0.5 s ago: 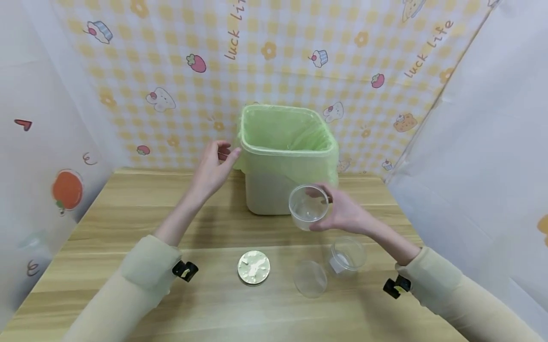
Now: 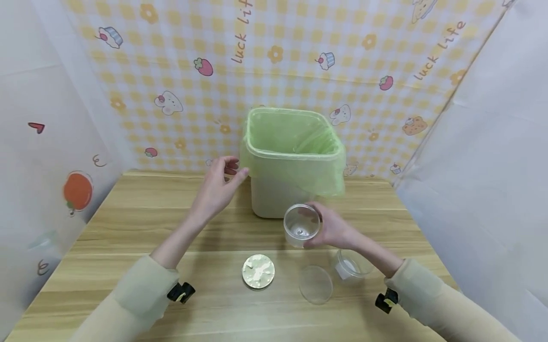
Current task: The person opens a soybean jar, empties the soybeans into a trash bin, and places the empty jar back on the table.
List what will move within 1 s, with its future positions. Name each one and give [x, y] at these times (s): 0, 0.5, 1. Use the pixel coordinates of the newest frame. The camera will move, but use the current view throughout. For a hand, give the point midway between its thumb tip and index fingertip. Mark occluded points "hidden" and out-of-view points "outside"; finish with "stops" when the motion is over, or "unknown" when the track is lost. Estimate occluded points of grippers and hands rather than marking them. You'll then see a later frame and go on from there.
clear plastic jar: [302, 225] [295, 233] [287, 243]
left hand: [239, 165] [244, 175] [249, 192]
right hand: [300, 228] [292, 236] [287, 245]

